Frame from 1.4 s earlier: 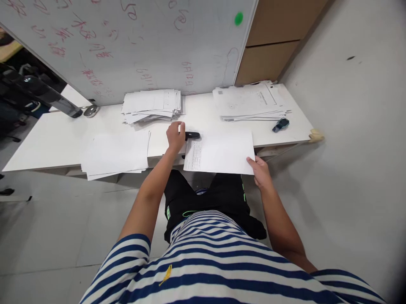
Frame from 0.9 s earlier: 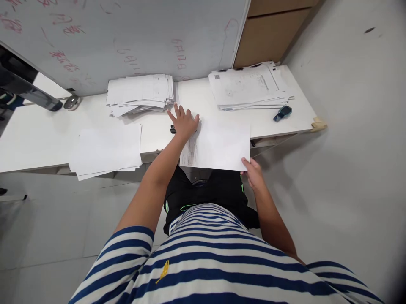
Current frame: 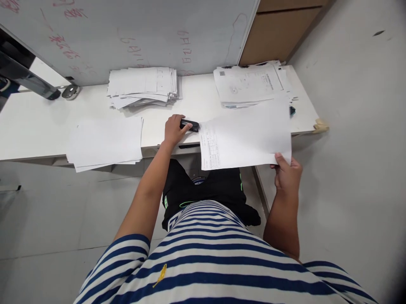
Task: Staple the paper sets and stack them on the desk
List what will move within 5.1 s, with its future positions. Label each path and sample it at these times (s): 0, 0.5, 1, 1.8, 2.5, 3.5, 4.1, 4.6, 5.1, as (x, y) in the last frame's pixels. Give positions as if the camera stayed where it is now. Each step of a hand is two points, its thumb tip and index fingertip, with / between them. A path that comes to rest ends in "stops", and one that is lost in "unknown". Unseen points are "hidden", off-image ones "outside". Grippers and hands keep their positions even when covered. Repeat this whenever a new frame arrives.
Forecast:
paper set with small table: (245, 138) (253, 118) (251, 105) (249, 84) stops
paper set with printed text: (107, 141) (107, 141) (107, 141) (107, 141) (107, 141) (102, 143) (102, 142) (102, 141) (104, 128)
left hand: (190, 125)/(186, 119) (192, 124)/(186, 118) (190, 122)/(185, 117) (189, 122)/(183, 115) (139, 132)/(123, 129) (138, 132)/(121, 129) (136, 132)/(126, 132) (129, 133)/(123, 133) (117, 122)/(113, 119)
right hand: (277, 153)/(278, 155) (274, 138)/(280, 141) unknown

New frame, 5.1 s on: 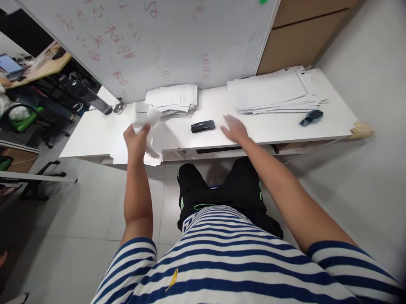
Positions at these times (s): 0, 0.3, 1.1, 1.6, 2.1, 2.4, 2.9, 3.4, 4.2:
black stapler: (203, 126) (203, 126) hidden hidden hidden hidden (205, 125) (206, 130) (210, 134)
paper set with printed text: (140, 131) (159, 123) (206, 118) (210, 116) (207, 124) (226, 138) (259, 149) (249, 149) (243, 151)
left hand: (149, 126)/(146, 125) (143, 132)/(143, 124) (174, 128)/(177, 122) (186, 132)/(187, 126) (184, 127)/(181, 127) (198, 135)/(198, 136) (205, 125)/(200, 114) (205, 133)/(204, 128) (220, 114)/(215, 115)
right hand: (221, 126)/(223, 116) (224, 124)/(233, 100) (245, 126)/(244, 121) (234, 131)/(233, 128) (231, 135)/(233, 133) (253, 144)/(255, 143) (279, 161)/(283, 160) (270, 158)/(272, 157) (267, 158)/(268, 157)

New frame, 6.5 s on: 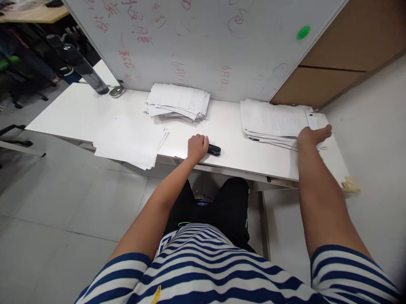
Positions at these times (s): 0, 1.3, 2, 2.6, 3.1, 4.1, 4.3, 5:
black stapler: (213, 149) (221, 161) (221, 161) (221, 161) hidden hidden hidden hidden
paper set with framed form: (129, 142) (127, 141) (127, 142) (185, 157) (185, 138) (199, 134) (202, 134) (205, 131)
left hand: (206, 137)/(205, 143) (167, 134)/(153, 125) (156, 132)/(157, 134) (179, 128)/(177, 123) (125, 98)/(81, 58) (175, 135)/(172, 130) (178, 135)/(176, 131) (169, 124)/(173, 126)

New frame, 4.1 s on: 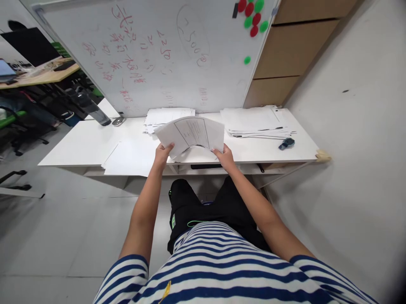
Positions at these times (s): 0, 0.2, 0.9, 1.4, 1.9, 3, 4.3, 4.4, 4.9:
paper set with framed form: (192, 135) (194, 135) (195, 131) (198, 135) (203, 134) (206, 135) (246, 166) (244, 167) (242, 168)
left hand: (173, 143)/(170, 141) (176, 142)/(174, 141) (167, 134)/(171, 136) (179, 142)/(174, 137) (179, 141)/(179, 140) (186, 145)/(185, 143) (211, 147)/(213, 142) (211, 148)/(212, 143) (210, 152)/(211, 148)
right hand: (213, 148)/(213, 145) (213, 148)/(216, 143) (221, 141)/(218, 141) (221, 145)/(222, 147) (228, 141)/(228, 140) (226, 147)/(229, 143) (269, 180)/(271, 179) stops

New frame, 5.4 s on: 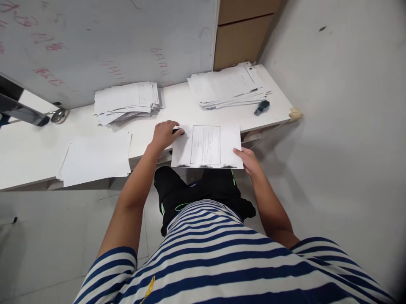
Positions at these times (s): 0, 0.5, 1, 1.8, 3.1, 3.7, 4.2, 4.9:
black stapler: (176, 132) (163, 135) (179, 131) (163, 129) (163, 129) (163, 129) (163, 129) (169, 130)
paper set with framed form: (206, 145) (207, 143) (207, 143) (228, 139) (213, 145) (216, 139) (222, 136) (219, 84)
left hand: (183, 130)/(181, 127) (188, 120)/(186, 118) (180, 116)/(182, 116) (184, 118)/(187, 127) (190, 132)/(185, 130) (191, 130)/(186, 129) (183, 129)/(182, 128) (174, 136)/(164, 125)
right hand: (232, 149)/(232, 150) (232, 146)/(232, 149) (235, 151)/(233, 152) (259, 150)/(257, 149) (241, 157)/(242, 155) (223, 154)/(225, 159) (228, 152)/(230, 156) (223, 91)/(229, 87)

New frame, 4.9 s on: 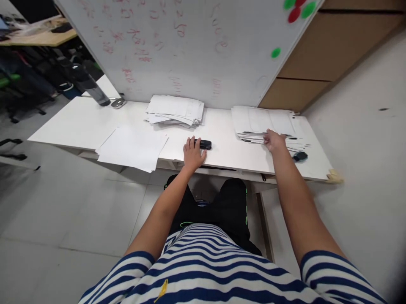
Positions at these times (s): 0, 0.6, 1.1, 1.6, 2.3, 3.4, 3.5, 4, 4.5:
left hand: (204, 151)/(200, 139) (172, 141)/(164, 135) (161, 145)/(153, 139) (159, 143)/(154, 141) (154, 141)/(152, 141) (160, 143)/(160, 139) (160, 143)/(161, 139) (158, 141)/(160, 139) (155, 139)/(157, 138)
right hand: (264, 129)/(271, 126) (248, 151)/(254, 142) (248, 152)/(253, 144) stops

